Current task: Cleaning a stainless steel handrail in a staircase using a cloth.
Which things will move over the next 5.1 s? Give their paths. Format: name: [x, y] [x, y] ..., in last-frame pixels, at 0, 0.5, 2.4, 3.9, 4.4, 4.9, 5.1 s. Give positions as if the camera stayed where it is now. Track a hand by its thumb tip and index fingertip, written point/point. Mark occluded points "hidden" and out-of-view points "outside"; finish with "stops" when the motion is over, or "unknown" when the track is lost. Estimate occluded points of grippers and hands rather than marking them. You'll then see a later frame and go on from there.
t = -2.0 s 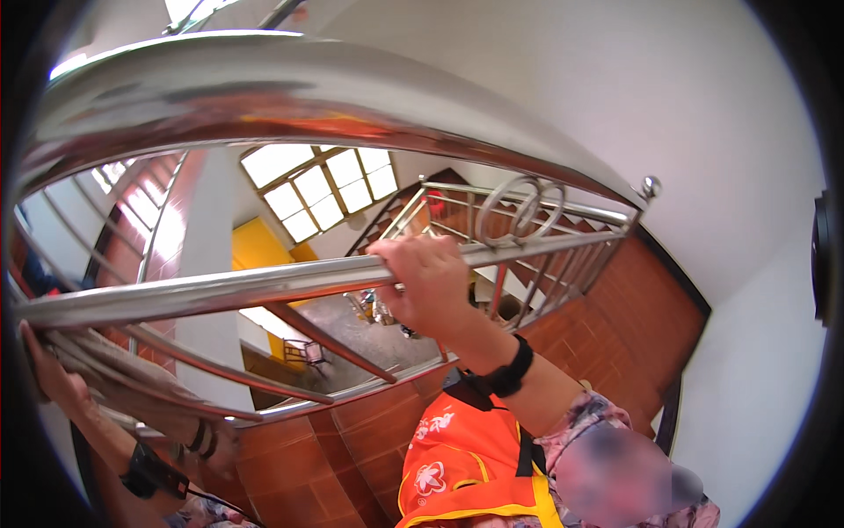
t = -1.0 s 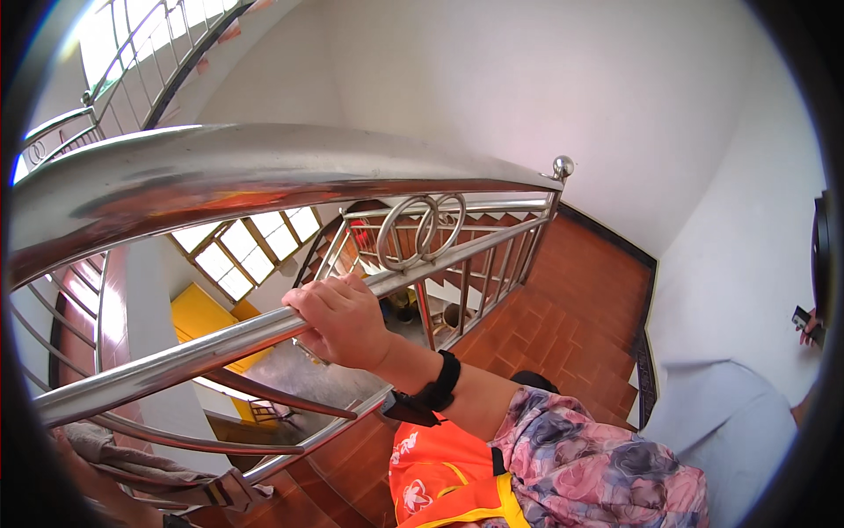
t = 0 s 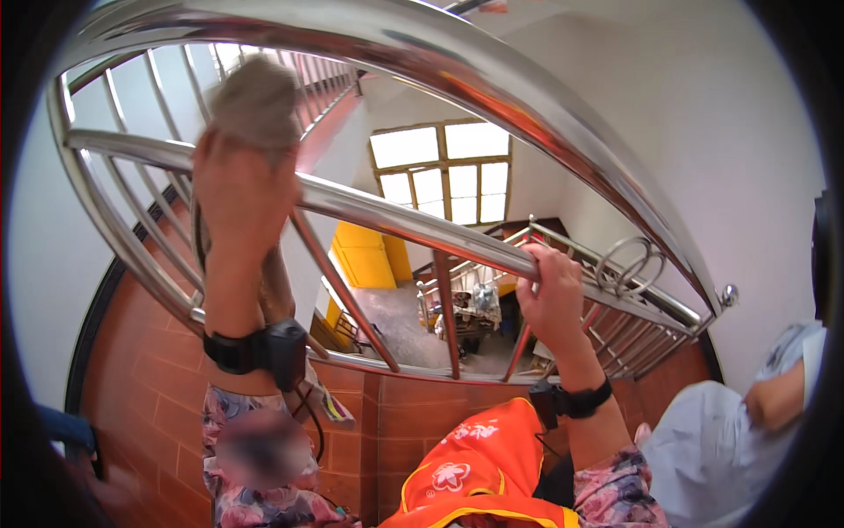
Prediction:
gray-beige cleaning cloth: [256, 112] [538, 249] [723, 330] [688, 279] [99, 353] [31, 240] hidden
left hand: [293, 150]/[277, 144] [556, 289]/[558, 261] [451, 288]/[404, 264] [623, 381]/[572, 332] [89, 474]/[119, 402] [37, 215]/[43, 230] [60, 110]/[52, 124]
right hand: [532, 281]/[534, 252] [569, 332]/[582, 307] [730, 317]/[728, 310] unknown

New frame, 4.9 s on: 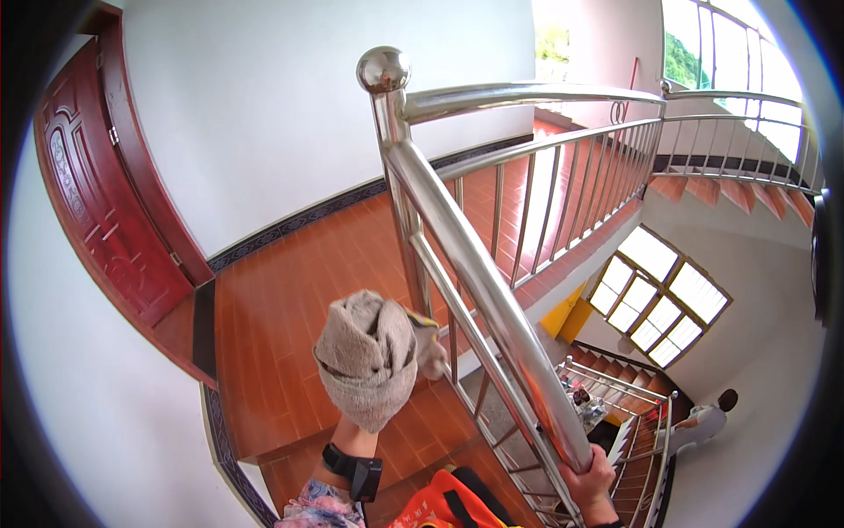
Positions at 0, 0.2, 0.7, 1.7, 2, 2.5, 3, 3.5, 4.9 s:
gray-beige cleaning cloth: [372, 354] [376, 244] [401, 196] [411, 299] [427, 302] [407, 338] [437, 304] [430, 368] [312, 152]
left hand: [389, 359]/[377, 337] [398, 233]/[381, 215] [381, 179]/[383, 176] [386, 290]/[392, 290] [403, 314]/[405, 313] [405, 332]/[406, 325] [430, 279]/[430, 292] [438, 358]/[432, 367] [277, 134]/[303, 132]
right hand: [566, 468]/[589, 449] [564, 483]/[593, 458] [519, 431]/[543, 401] [490, 378]/[524, 344] [488, 381]/[523, 348] [510, 388]/[539, 345] [555, 348]/[598, 317] [610, 409]/[605, 376] [466, 325]/[500, 314]

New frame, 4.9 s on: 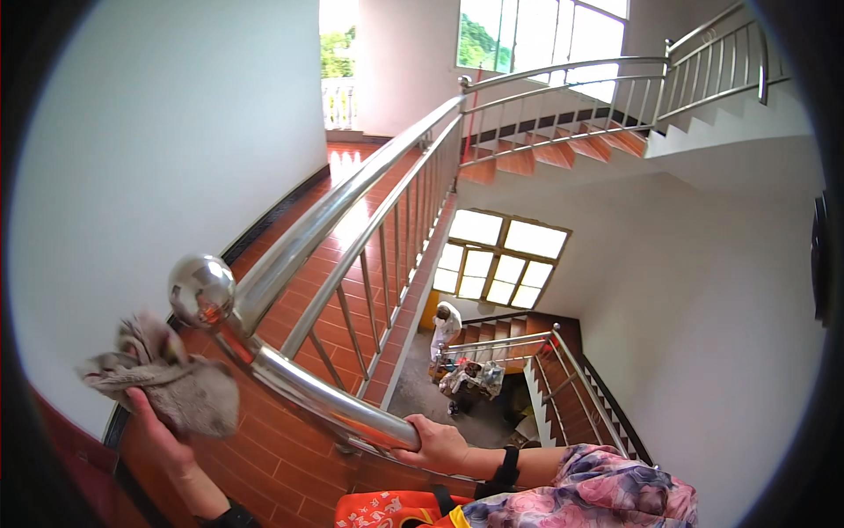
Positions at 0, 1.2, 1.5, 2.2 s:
gray-beige cleaning cloth: [169, 383] [296, 267] [373, 262] [346, 220]
left hand: [129, 388]/[143, 356] [240, 291]/[248, 199] [234, 303]/[234, 271] [257, 319]/[252, 304]
right hand: [396, 453]/[410, 423] [279, 340]/[285, 299] [342, 292]/[341, 273] [338, 217]/[341, 199]

